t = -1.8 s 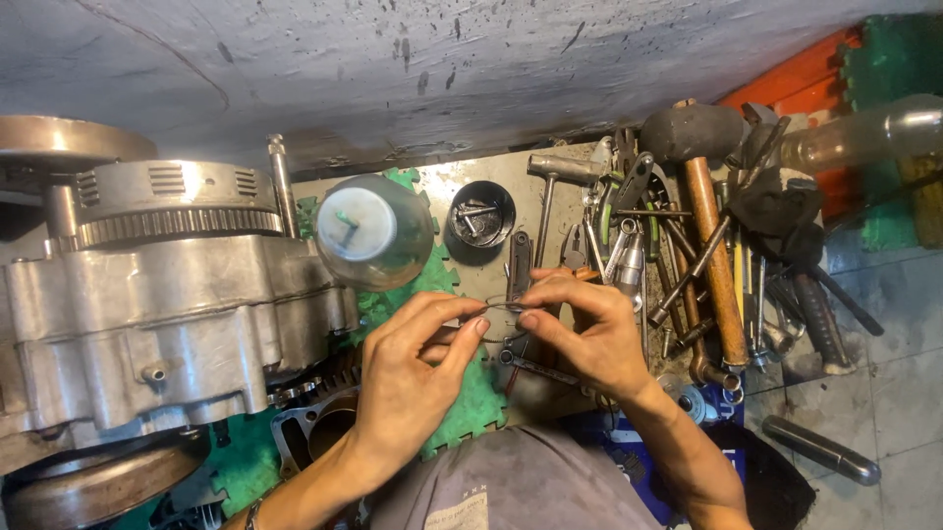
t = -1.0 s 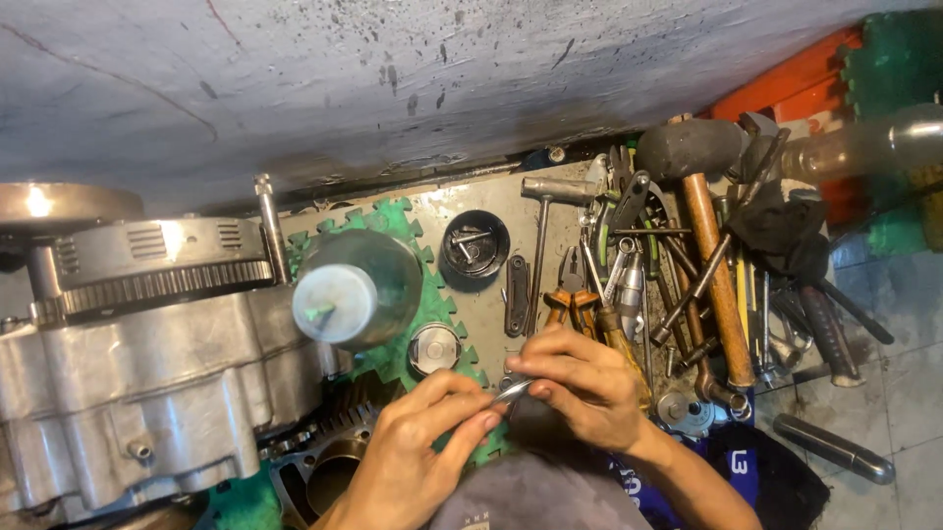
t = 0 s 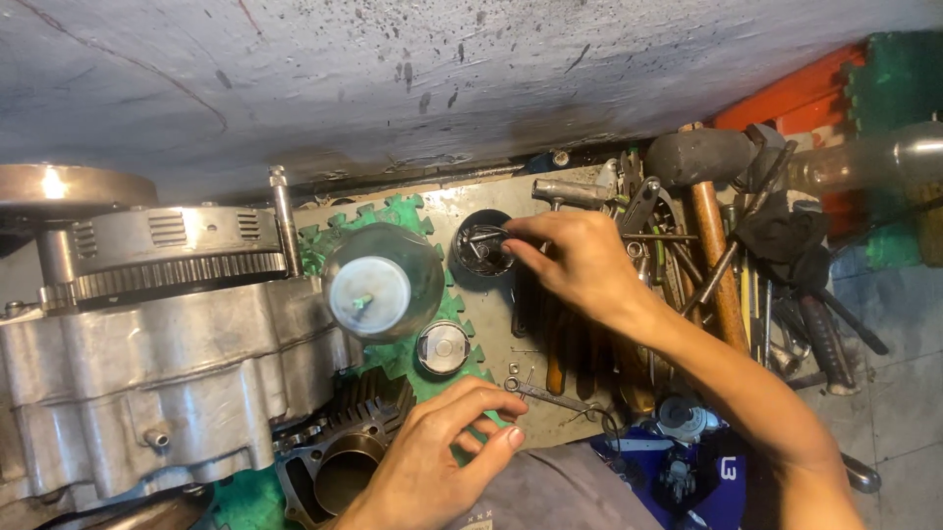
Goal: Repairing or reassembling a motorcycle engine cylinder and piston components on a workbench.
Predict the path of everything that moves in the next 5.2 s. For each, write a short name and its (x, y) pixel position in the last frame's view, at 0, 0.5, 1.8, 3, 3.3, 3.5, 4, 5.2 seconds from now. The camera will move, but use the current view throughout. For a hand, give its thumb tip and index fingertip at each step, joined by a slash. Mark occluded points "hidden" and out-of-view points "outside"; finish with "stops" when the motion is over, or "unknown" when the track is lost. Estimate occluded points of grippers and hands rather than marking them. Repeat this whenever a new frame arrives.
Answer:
silver piston: (442, 347) (442, 347) (433, 392) (322, 525) (328, 514) (332, 511) (337, 507) (341, 501)
left hand: (516, 435)/(521, 411) (519, 465)/(508, 458) outside outside outside/(277, 517) outside/(290, 503) outside/(294, 496) (352, 527)/(294, 497)
right hand: (510, 247)/(508, 226) (526, 243)/(523, 224) (446, 435)/(435, 345) (455, 425)/(443, 393) (456, 425)/(443, 394) (455, 419)/(444, 391) (457, 413)/(445, 391) (453, 404)/(444, 389)

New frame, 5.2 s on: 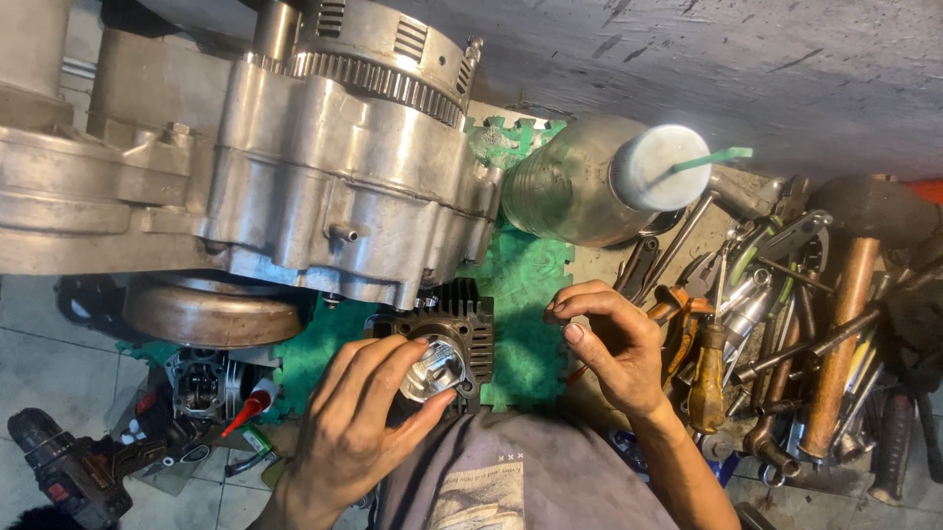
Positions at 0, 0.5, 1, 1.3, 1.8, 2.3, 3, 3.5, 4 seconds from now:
silver piston: (433, 370) (430, 372) (502, 399) (531, 383) (541, 391) (550, 339) (695, 222) (667, 203) (651, 213)
finned engine cylinder block: (439, 336) (439, 336) (439, 336) (439, 336) (439, 336) (439, 336) (460, 344) (464, 341) (464, 349)
left hand: (442, 395)/(418, 340) (443, 394)/(413, 348) (486, 426)/(465, 334) (528, 427)/(499, 345) (536, 423)/(501, 357) (440, 435)/(406, 377) (471, 385)/(386, 315) (471, 377)/(387, 316) (464, 377)/(389, 315)
right hand: (567, 332)/(563, 315) (562, 329)/(556, 315) (527, 453)/(529, 335) (561, 441)/(542, 330) (583, 398)/(543, 347) (542, 369)/(553, 308) (679, 248)/(736, 179) (651, 235)/(685, 170) (683, 250)/(699, 217)

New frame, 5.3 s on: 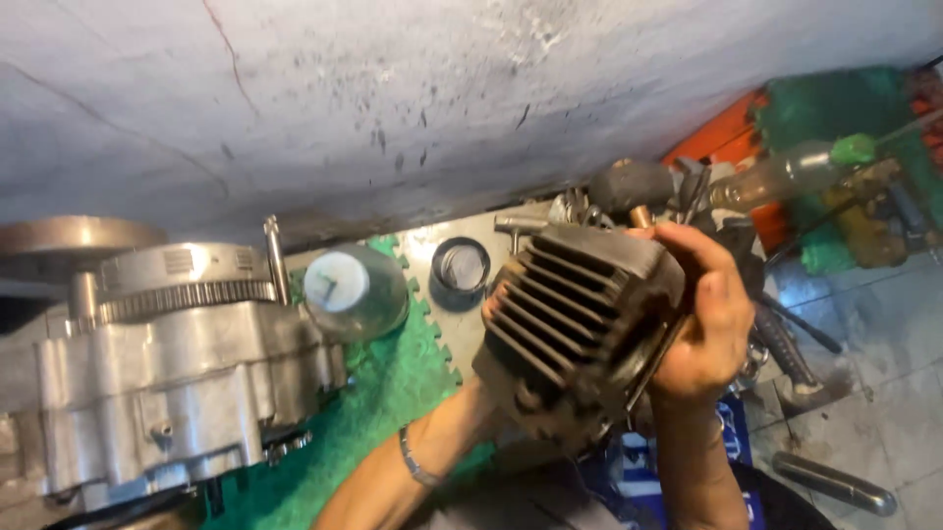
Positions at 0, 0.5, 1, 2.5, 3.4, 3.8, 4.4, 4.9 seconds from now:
finned engine cylinder block: (579, 333) (529, 247) (558, 225) (532, 308) (515, 313) (512, 267) (531, 223) (549, 242)
black cloth rag: (741, 253) (741, 253) (741, 253) (741, 253) (710, 248) (793, 274) (522, 277) (601, 362)
right hand: (718, 273)/(668, 226) (629, 209)/(631, 150) (579, 219)/(594, 191) (580, 361)/(560, 354) (673, 258)/(695, 233) (820, 234)/(850, 237) (545, 344)/(585, 263) (604, 361)/(626, 315)

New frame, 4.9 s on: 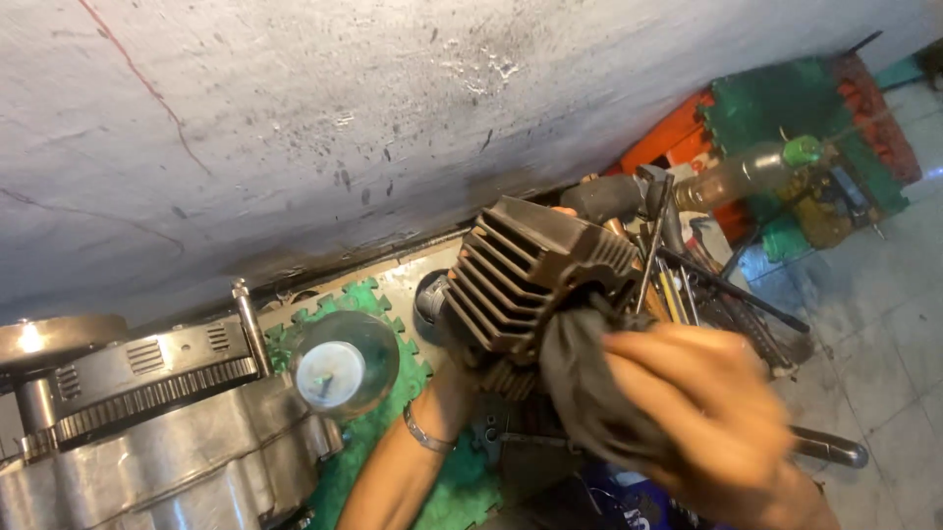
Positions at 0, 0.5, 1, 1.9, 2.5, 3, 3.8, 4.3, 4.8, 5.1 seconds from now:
finned engine cylinder block: (533, 291) (501, 289) (533, 297) (567, 348) (564, 291) (627, 270) (514, 273) (532, 291) (561, 302) (571, 269)
black cloth rag: (597, 383) (618, 291) (620, 317) (626, 325) (630, 330) hidden hidden hidden hidden (800, 310)
left hand: (463, 238)/(564, 198) (455, 236)/(549, 191) (459, 263)/(553, 200) (495, 324)/(582, 244) (498, 276)/(541, 193) (586, 287)/(529, 229) (451, 293)/(468, 231) (466, 320)/(480, 240) (490, 326)/(510, 247) (472, 290)/(510, 260)
right hand: (603, 400)/(617, 351) (669, 364)/(718, 342) (625, 357)/(641, 334) (613, 472)/(573, 394) (592, 399)/(565, 315) (649, 338)/(620, 299) (544, 384)/(507, 307) (575, 384)/(534, 349) (625, 390)/(567, 332) (797, 347)/(751, 323)

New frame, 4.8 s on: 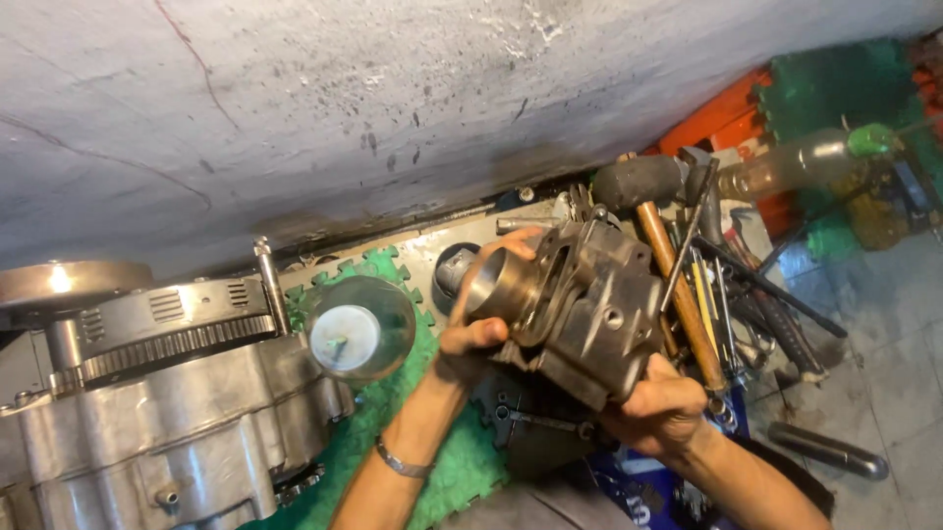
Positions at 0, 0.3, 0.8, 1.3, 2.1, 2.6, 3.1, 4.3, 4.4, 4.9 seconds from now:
finned engine cylinder block: (575, 312) (588, 278) (477, 262) (496, 286) (499, 275) (513, 279) (536, 326) (479, 271) (501, 274) (517, 279)
black cloth rag: hidden (825, 345) (641, 350) (739, 437) (571, 340) (556, 330) hidden hidden hidden (558, 370)
left hand: (500, 332)/(527, 252) (484, 290)/(526, 263) (430, 267)/(490, 224) (418, 283)/(461, 253) (417, 279)/(482, 244) (424, 275)/(491, 243) (443, 330)/(502, 253) (411, 269)/(467, 241) (410, 269)/(463, 242) (422, 292)/(492, 247)
right hand: (632, 408)/(578, 342) (818, 382)/(771, 352) (639, 372)/(643, 316) (675, 374)/(675, 364) (599, 392)/(589, 378) (572, 391)/(551, 350) (607, 432)/(550, 353) (515, 412)/(528, 341) (533, 396)/(536, 340) (534, 427)/(544, 333)

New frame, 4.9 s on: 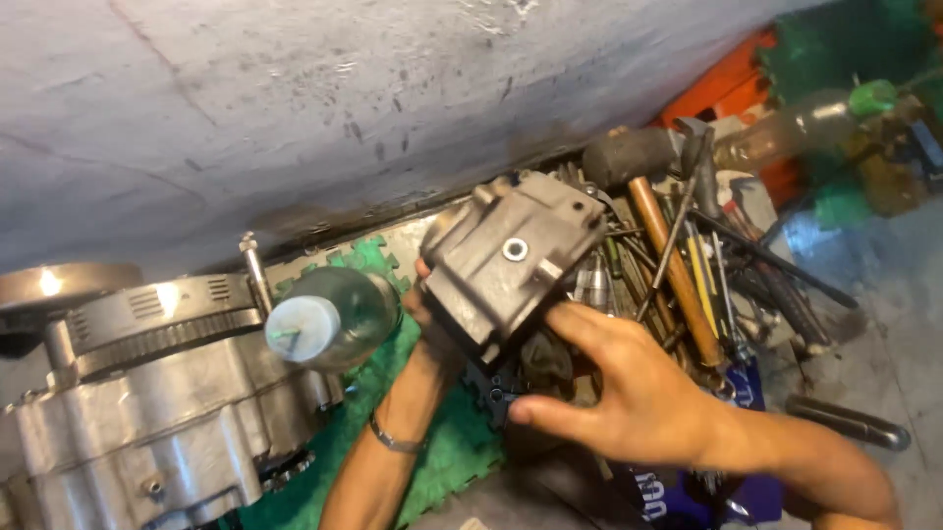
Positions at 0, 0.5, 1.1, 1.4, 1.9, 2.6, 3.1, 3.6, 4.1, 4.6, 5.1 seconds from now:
finned engine cylinder block: (508, 265) (499, 271) (489, 265) (561, 258) (604, 302) (469, 205) (501, 243) (507, 223) (495, 237) (505, 225) (614, 221)
black cloth rag: (545, 353) (542, 330) hidden hidden hidden hidden hidden hidden hidden hidden hidden
left hand: (412, 284)/(483, 235) (405, 275)/(476, 229) (440, 296)/(480, 229) (474, 331)/(497, 235) (460, 277)/(560, 268) (389, 263)/(454, 215) (410, 272)/(458, 237) (420, 271)/(456, 218) (409, 288)/(441, 217) (413, 281)/(459, 235) (579, 342)/(528, 245)
right hand: (522, 411)/(531, 317) (582, 361)/(565, 344) (627, 402)/(612, 351) (625, 379)/(613, 273) (704, 307)/(607, 207) (543, 340)/(546, 313) (530, 348)/(534, 324) (518, 331)/(527, 305) (529, 373)/(511, 302) (519, 332)/(529, 313) (624, 296)/(641, 257)

